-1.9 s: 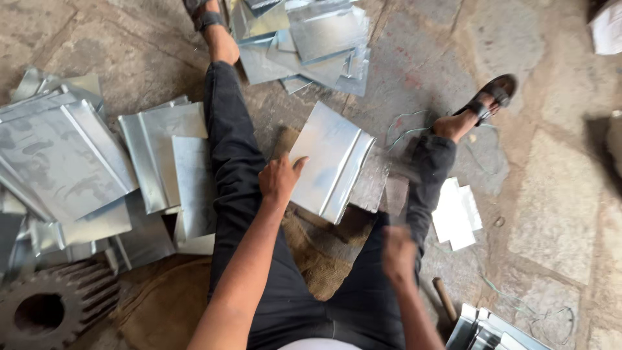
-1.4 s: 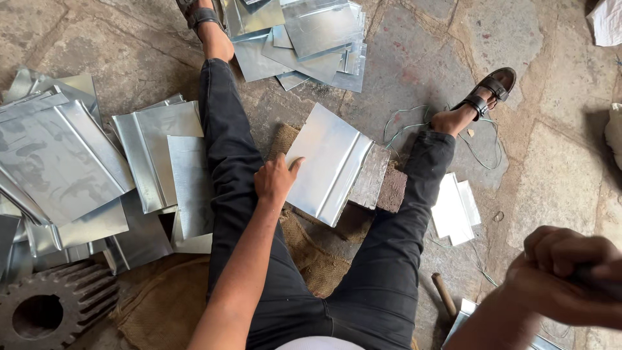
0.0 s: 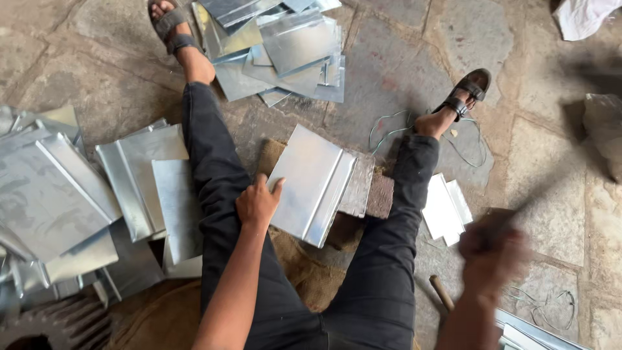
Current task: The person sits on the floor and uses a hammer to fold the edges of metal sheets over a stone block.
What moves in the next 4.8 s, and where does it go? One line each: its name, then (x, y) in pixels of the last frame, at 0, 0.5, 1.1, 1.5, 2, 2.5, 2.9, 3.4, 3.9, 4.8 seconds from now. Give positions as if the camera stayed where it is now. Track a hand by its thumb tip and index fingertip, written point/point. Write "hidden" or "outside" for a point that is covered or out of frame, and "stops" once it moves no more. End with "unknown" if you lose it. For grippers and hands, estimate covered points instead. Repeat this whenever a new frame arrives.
metal hammer: (547, 183) (384, 193) (502, 234) (404, 172) (367, 192) (374, 221) (373, 221) (376, 219) (359, 225) (406, 210)
notched metal sheet with a ridge: (311, 185) (310, 190) (311, 188) (309, 195) (307, 190) (313, 195) (317, 193) (338, 158) (329, 149) (340, 151)
left hand: (282, 184)/(263, 188) (279, 183)/(264, 186) (279, 185)/(265, 190) (279, 186)/(265, 191) (276, 186)/(263, 190) (292, 204)/(266, 180) (311, 212)/(287, 182) (317, 172)/(283, 146) (289, 156)/(277, 161) (313, 145)/(293, 147)
right hand: (512, 241)/(484, 230) (389, 226)/(383, 240) (459, 239)/(439, 218) (415, 210)/(400, 226) (376, 222)/(376, 232) (376, 250)/(368, 265) (374, 251)/(367, 259) (375, 248)/(365, 252) (356, 256)/(356, 252) (408, 267)/(398, 258)

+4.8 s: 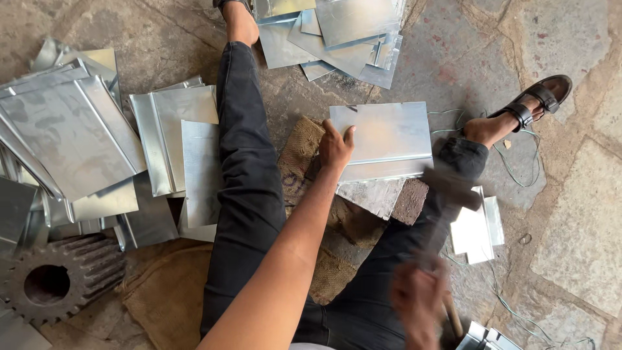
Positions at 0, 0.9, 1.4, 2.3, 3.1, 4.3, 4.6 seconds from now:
metal hammer: (440, 221) (565, 319) (426, 211) (424, 216) (468, 184) (393, 210) (508, 205)
left hand: (353, 129)/(331, 127) (350, 127)/(333, 126) (347, 125)/(335, 126) (346, 127)/(336, 128) (360, 133)/(336, 128) (363, 135)/(336, 126) (364, 136)/(338, 128)
right hand: (428, 280)/(419, 268) (504, 311)/(485, 280) (408, 260)/(396, 263) (404, 244)/(400, 244) (461, 239)/(442, 246) (401, 239)/(399, 246) (482, 258)/(468, 264)

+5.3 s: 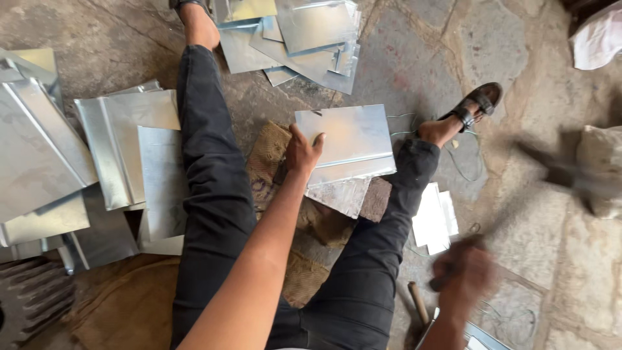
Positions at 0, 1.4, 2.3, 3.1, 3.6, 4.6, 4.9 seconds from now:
metal hammer: (517, 206) (450, 188) (580, 270) (563, 293) (468, 200) (507, 256) (420, 206)
notched metal sheet with a ridge: (346, 143) (335, 138) (333, 150) (325, 155) (320, 154) (318, 161) (314, 154)
left hand: (323, 133)/(297, 127) (311, 138)/(277, 127) (309, 141)/(280, 133) (301, 148)/(274, 140) (297, 152)/(267, 142) (283, 151)/(262, 143) (281, 146)/(258, 138)
right hand: (474, 253)/(460, 249) (425, 254)/(418, 256) (543, 287)/(499, 267) (486, 286)/(456, 262) (471, 260)/(445, 264) (455, 263)/(430, 257) (414, 244)/(402, 260)

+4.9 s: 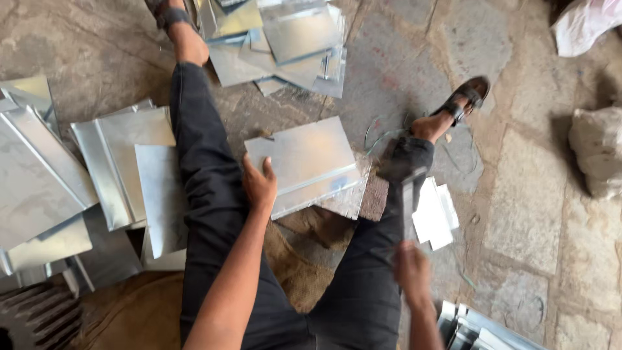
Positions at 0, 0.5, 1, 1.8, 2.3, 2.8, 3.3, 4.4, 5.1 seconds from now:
metal hammer: (408, 206) (403, 211) (508, 241) (541, 227) (430, 205) (359, 210) (385, 206) (351, 217) (334, 207)
notched metal sheet with a ridge: (302, 164) (304, 163) (301, 163) (314, 160) (314, 163) (314, 159) (318, 161) (326, 161) (326, 147)
left hand: (270, 159)/(246, 153) (277, 161)/(245, 153) (276, 160)/(246, 153) (288, 155)/(259, 146) (287, 158)/(260, 150) (287, 155)/(259, 147) (289, 154)/(261, 145) (301, 147)/(276, 137) (294, 141)/(268, 131)
right hand: (406, 244)/(396, 261) (395, 245)/(384, 257) (452, 266)/(426, 258) (497, 248)/(481, 236) (415, 229)/(403, 229) (376, 230)/(373, 225) (378, 228)/(374, 230) (358, 234)/(361, 223) (341, 231)/(347, 216)

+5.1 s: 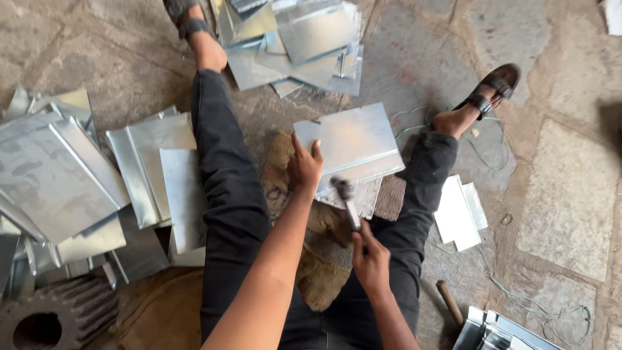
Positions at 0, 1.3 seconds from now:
metal hammer: (352, 211) (414, 272)
notched metal sheet with a ridge: (349, 149) (352, 194)
left hand: (318, 143)/(293, 134) (333, 275)/(330, 259)
right hand: (360, 234)/(367, 219) (328, 291)/(336, 288)

